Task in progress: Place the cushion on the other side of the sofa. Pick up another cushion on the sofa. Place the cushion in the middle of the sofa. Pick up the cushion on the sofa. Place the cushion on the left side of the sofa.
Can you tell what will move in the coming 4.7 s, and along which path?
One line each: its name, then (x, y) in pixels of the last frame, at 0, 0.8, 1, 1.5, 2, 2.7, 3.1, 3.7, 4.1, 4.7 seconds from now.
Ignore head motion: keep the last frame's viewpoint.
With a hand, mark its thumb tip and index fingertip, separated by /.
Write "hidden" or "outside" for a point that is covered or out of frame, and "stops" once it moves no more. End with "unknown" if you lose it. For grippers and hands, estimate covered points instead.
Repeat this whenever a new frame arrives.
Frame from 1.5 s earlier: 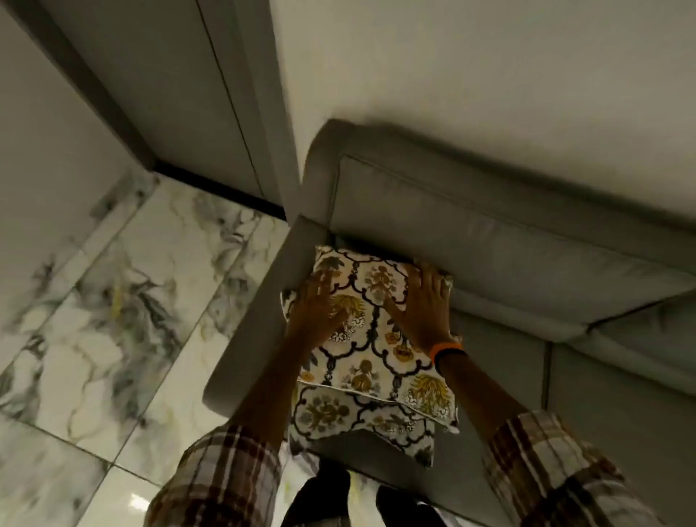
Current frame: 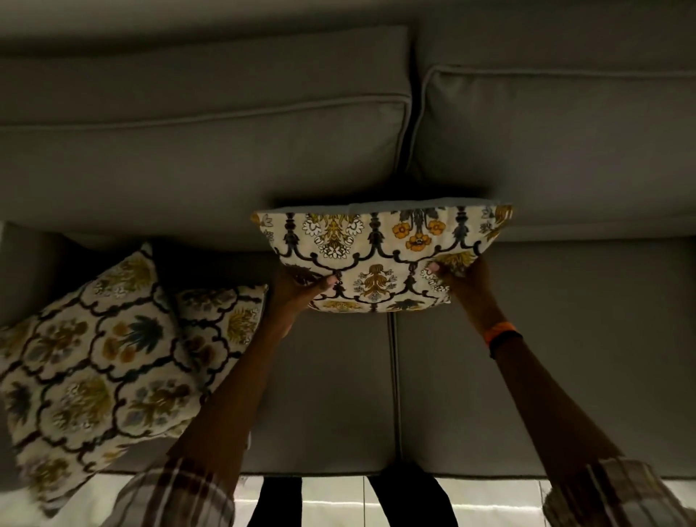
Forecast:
floral patterned cushion: (96, 369) (97, 370) (118, 368) (105, 355) (402, 269) (653, 256) outside (616, 279) stops
floral patterned cushion: (221, 331) (221, 331) (221, 331) (221, 331) (221, 331) (221, 331) (221, 331) (221, 331) (119, 375) (51, 271)
left hand: (333, 286)/(319, 255) (63, 376)/(46, 356) (43, 388)/outside (19, 375)/(6, 364) (358, 311)/(288, 270) unknown
right hand: (431, 271)/(443, 243) (138, 348)/(167, 323) (116, 343)/(134, 316) (117, 333)/(147, 304) (472, 303)/(484, 263) unknown

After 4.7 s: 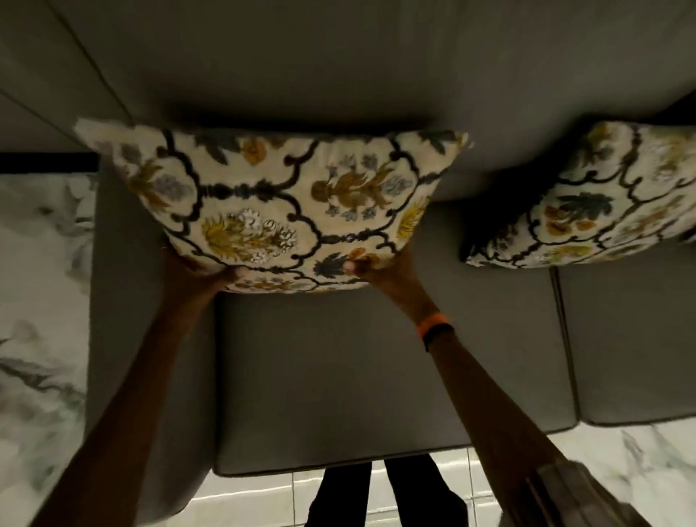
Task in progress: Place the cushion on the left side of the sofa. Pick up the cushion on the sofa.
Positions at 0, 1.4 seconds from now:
floral patterned cushion: (285, 209) (352, 214)
left hand: (249, 270)/(199, 225) (531, 290)/(475, 247)
right hand: (346, 268)/(366, 242) (609, 270)/(651, 257)

